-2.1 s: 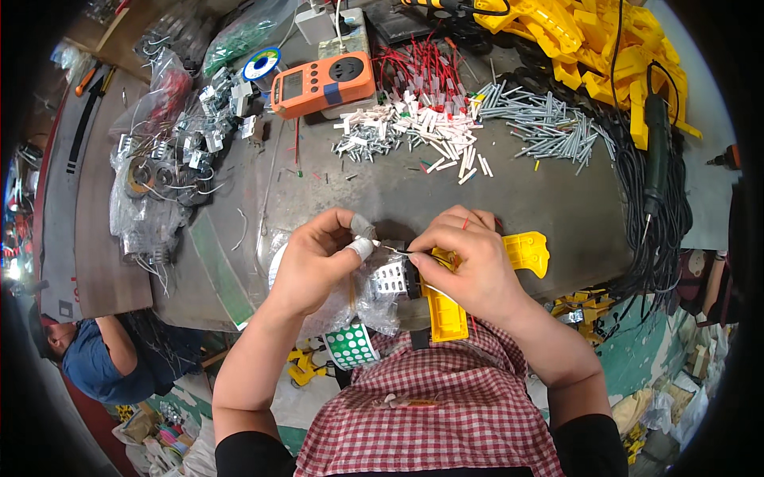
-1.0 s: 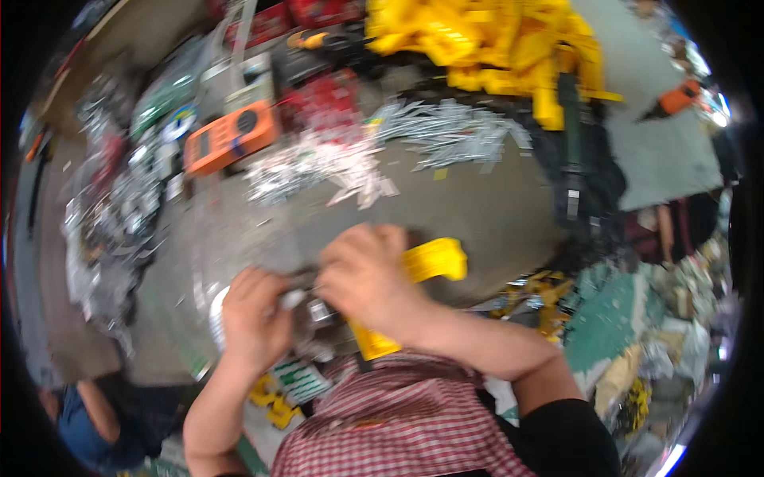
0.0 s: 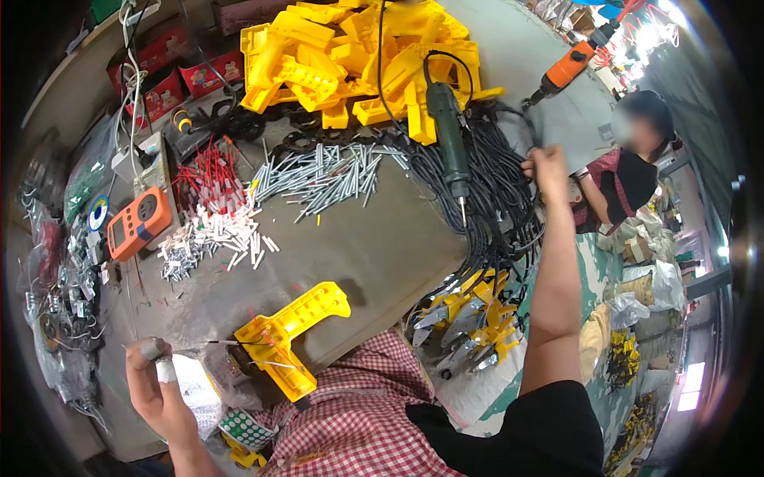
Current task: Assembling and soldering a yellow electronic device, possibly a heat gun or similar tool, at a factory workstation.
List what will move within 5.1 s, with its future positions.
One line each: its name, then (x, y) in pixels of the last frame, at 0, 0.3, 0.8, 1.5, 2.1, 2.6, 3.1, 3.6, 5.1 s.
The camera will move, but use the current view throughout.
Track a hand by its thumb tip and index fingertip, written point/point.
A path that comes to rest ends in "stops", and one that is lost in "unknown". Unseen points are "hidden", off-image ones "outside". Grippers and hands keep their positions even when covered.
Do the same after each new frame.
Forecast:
black power cord: (534, 149) (522, 133) (378, 160) (392, 173) (361, 184) (356, 187) (363, 186) (367, 187) (364, 204)
white insulating sleeve: hidden hidden hidden (228, 270) (220, 290) (221, 294) (263, 292) (282, 283) hidden
left hand: (169, 363)/(163, 351) (418, 383)/(390, 294) (296, 352)/(304, 324) (223, 274)/(222, 259) (226, 293)/(221, 282) (228, 301)/(219, 288) (256, 301)/(252, 292) (223, 314)/(225, 266) (235, 364)/(227, 350)
right hand: (524, 150)/(529, 152) (540, 140)/(503, 134) (393, 179)/(415, 131) (278, 276)/(272, 277) (267, 279)/(267, 274) (265, 288)/(265, 282) (285, 290)/(271, 269) (295, 281)/(293, 275) (254, 294)/(266, 287)

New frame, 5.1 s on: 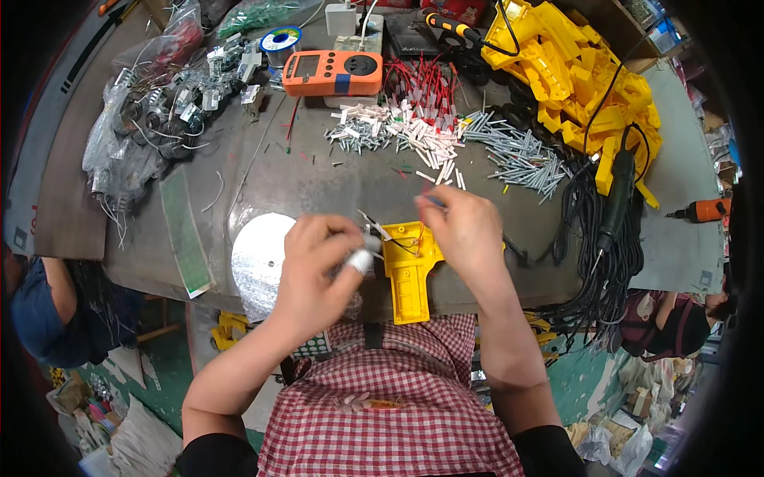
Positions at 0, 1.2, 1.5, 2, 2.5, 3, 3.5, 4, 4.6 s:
yellow tool housing with round heating plate: (407, 250) (407, 250) (407, 250) (406, 266) stops
black power cord: (569, 209) (560, 208) (559, 209) (555, 210) (556, 207) (554, 209) (553, 204) (551, 200) (565, 202)
white insulating sleeve: (382, 231) (393, 251) (393, 252) (394, 257) hidden hidden hidden hidden hidden
left hand: (358, 262)/(362, 244) (390, 242)/(387, 196) (387, 240)/(378, 194) (389, 245)/(387, 224) (394, 247)/(393, 211) (389, 246)/(381, 197) (389, 243)/(376, 186) (380, 243)/(369, 187) (370, 239)/(384, 210)
right hand: (421, 211)/(434, 214) (432, 218)/(432, 208) (436, 214)/(430, 221) (417, 234)/(419, 239) (413, 230)/(413, 237) (424, 237)/(426, 224) (411, 248)/(414, 232) (407, 235)/(412, 230) (425, 207)/(417, 208)

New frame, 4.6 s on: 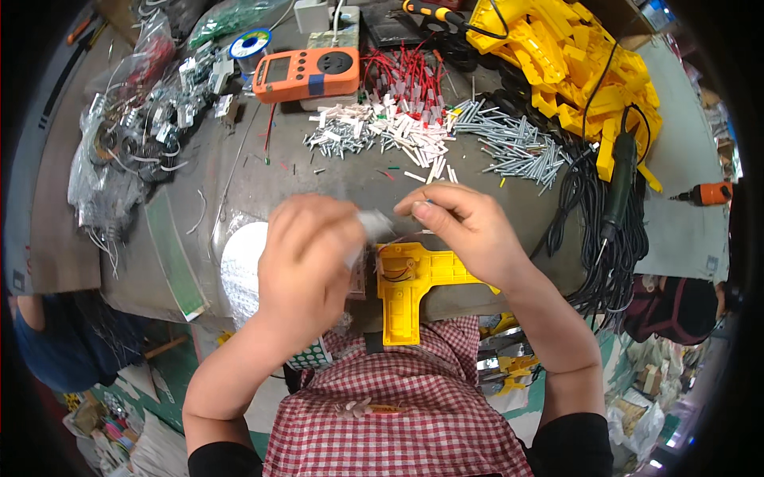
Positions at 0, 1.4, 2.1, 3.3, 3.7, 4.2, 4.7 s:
white insulating sleeve: hidden hidden hidden hidden (352, 169) (379, 214) (411, 238)
left hand: (354, 255)/(364, 225) (381, 239)/(399, 219) (384, 238)/(383, 224) (321, 156)/(327, 139) (336, 179)/(341, 164) (366, 223)/(369, 198) (383, 243)/(389, 220)
right hand: (411, 214)/(404, 213) (410, 245)/(414, 236) (415, 247)/(420, 238) (404, 252)/(416, 247) (411, 251)/(422, 244) stops

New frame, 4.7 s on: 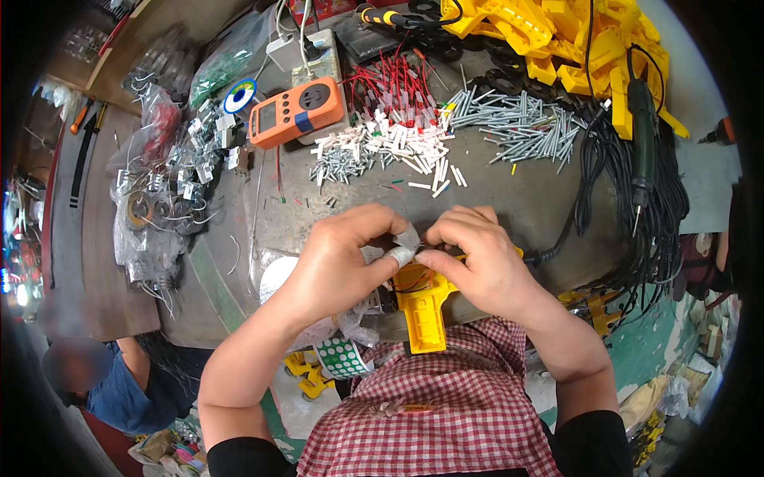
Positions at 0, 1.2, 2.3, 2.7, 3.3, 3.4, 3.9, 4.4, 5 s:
yellow tool housing with round heating plate: (417, 284) (417, 284) (417, 284) (417, 284) (417, 284) (417, 284) (417, 284) (415, 276) (406, 257)
metal thermostat with wire lead: hidden (239, 177) (432, 419) (463, 420) (521, 391) (515, 380) hidden hidden hidden
left hand: (395, 256)/(398, 233) (243, 194)/(239, 175) (298, 364)/(281, 364) (356, 369)/(375, 354) (365, 359)/(397, 342) (368, 355)/(394, 337) (360, 304)/(330, 251) (326, 307)/(336, 257) (354, 308)/(349, 241)
right hand: (423, 264)/(437, 254) (422, 249)/(412, 227) (387, 377)/(352, 352) (438, 352)/(398, 345) (476, 353)/(441, 344) (476, 351)/(448, 341) (528, 317)/(508, 301) (478, 303)/(456, 289) (434, 300)/(410, 268)

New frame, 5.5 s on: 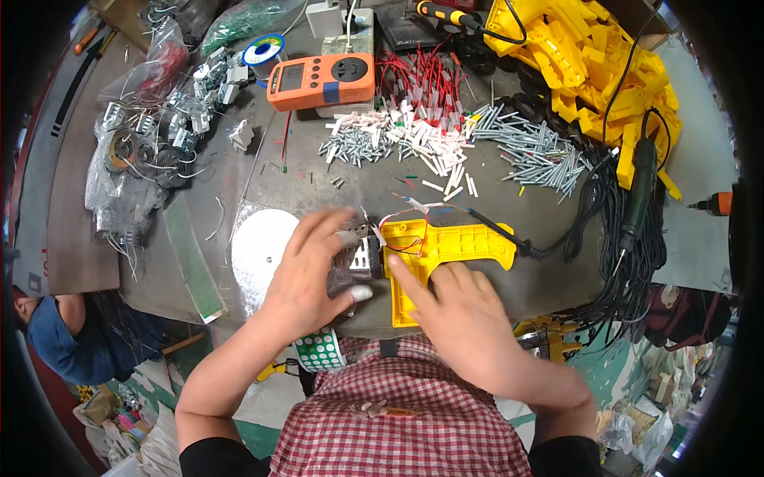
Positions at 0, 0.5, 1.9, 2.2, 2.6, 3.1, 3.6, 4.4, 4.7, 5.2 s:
metal thermostat with wire lead: hidden (464, 332) (414, 297) (421, 294) (409, 303) stops
strand of solder wire: (251, 173) (251, 173) (251, 173) (251, 173) (238, 204) (188, 208) (384, 216) (382, 191) (370, 189) (383, 188)
black and yellow soldering iron: (442, 12) (442, 12) (442, 12) (442, 12) (442, 12) (442, 12) (442, 12) (505, 66) (467, 82) (466, 76)
left hand: (355, 290)/(354, 240) (386, 311)/(405, 290) (381, 300)/(395, 273) (237, 233)/(230, 209) (227, 259)/(216, 236) (150, 202)/(156, 181) (330, 269)/(346, 224) (345, 198)/(331, 181) (345, 198)/(335, 182) (346, 201)/(338, 182)
right hand: (424, 318)/(415, 260) (464, 351)/(449, 308) (417, 300)/(420, 273) (421, 302)/(427, 267) (378, 343)/(370, 324) (218, 299)/(217, 260) (398, 230)/(404, 217) (525, 20)/(515, 31) (477, 30)/(476, 59) (475, 26)/(476, 54)

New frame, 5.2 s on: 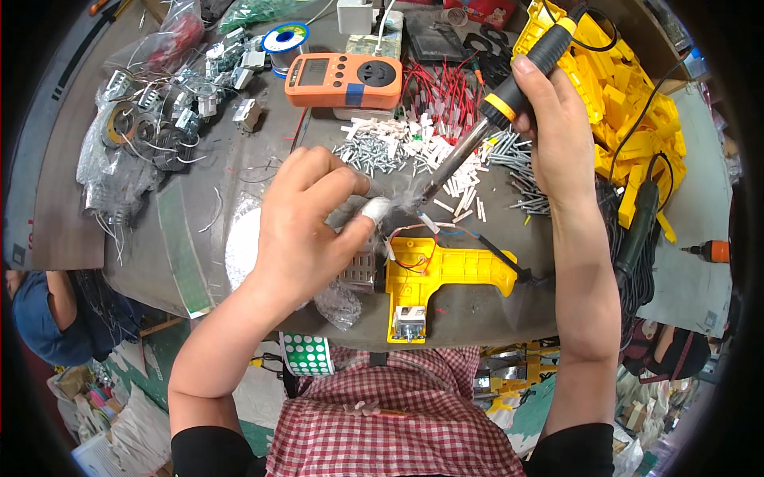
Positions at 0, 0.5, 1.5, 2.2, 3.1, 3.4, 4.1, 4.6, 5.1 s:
white insulating sleeve: (389, 249) (389, 249) (389, 249) (389, 249) (389, 249) (389, 249) (389, 249) (391, 274) (392, 274)
strand of solder wire: (395, 204) (396, 223) (368, 217) (374, 213) (391, 304) (396, 305) (292, 195) stops
black and yellow soldering iron: (500, 106) (497, 118) (474, 111) (459, 108) (513, 236) (511, 247) stops
left hand: (358, 214)/(353, 193) (360, 229)/(355, 208) (333, 226)/(339, 208) (341, 224)/(348, 205) (361, 310)/(365, 296) (366, 311)/(376, 298) (349, 279)/(343, 235) (376, 293)/(383, 280) (381, 287)/(386, 267)
right hand: (519, 59)/(510, 84) (510, 61)/(500, 90) (480, 62)/(474, 84) (472, 59)/(469, 90) (548, 201)/(530, 207) (545, 218)/(529, 218) (543, 224)/(529, 223) stops

